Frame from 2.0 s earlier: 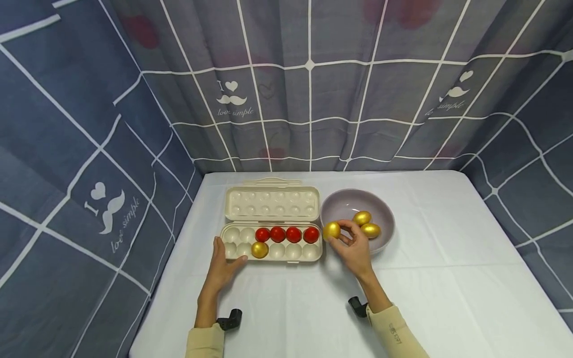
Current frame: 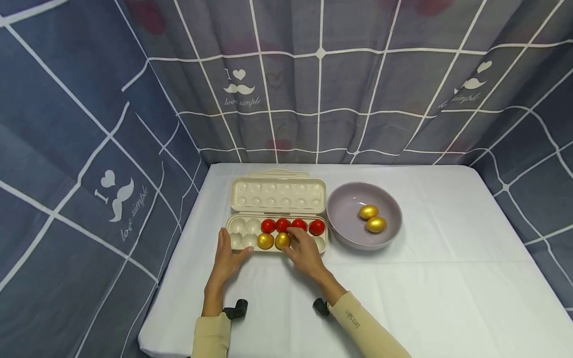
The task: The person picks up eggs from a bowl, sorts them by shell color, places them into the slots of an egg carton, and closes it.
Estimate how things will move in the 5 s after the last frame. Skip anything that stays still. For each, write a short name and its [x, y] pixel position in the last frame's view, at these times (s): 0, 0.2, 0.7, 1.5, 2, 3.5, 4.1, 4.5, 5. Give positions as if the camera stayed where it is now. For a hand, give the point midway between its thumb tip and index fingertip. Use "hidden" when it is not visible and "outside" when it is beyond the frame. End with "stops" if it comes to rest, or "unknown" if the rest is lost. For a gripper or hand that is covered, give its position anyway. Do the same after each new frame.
gold egg: [376, 225] [376, 225] [376, 225] [376, 225] [376, 220] [341, 215] [341, 222] [342, 219] [345, 209]
right hand: [282, 241] [285, 240] [310, 237] [377, 216] [369, 214] [341, 214] [337, 223] [338, 219] [342, 210]

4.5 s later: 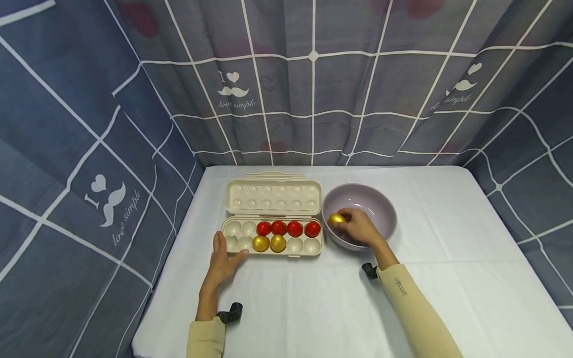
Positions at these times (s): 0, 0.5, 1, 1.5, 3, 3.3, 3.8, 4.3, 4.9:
gold egg: [338, 220] [340, 211] [344, 209] [312, 229] [294, 244] stops
right hand: [333, 221] [337, 211] [341, 210] [309, 231] [292, 247] [291, 246] [305, 242] [341, 233] [362, 227]

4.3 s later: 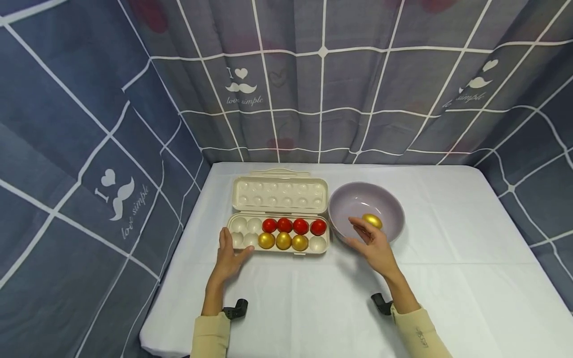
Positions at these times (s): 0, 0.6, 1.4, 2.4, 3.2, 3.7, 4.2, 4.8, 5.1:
gold egg: [372, 222] [370, 221] [365, 219] [346, 228] [347, 217] [352, 214] [322, 236] [315, 241] [314, 241]
right hand: [347, 232] [369, 226] [365, 216] [343, 227] [344, 218] [351, 216] [319, 238] [310, 243] [309, 243]

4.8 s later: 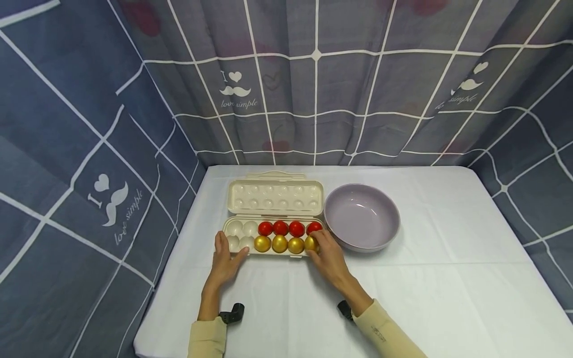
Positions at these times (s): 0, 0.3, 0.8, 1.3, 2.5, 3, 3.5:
cream plastic egg carton: [275, 218] [275, 218] [275, 218] [275, 218] [269, 236] stops
right hand: [306, 246] [305, 246] [306, 249] [307, 211] [288, 243] [290, 252] [290, 250]

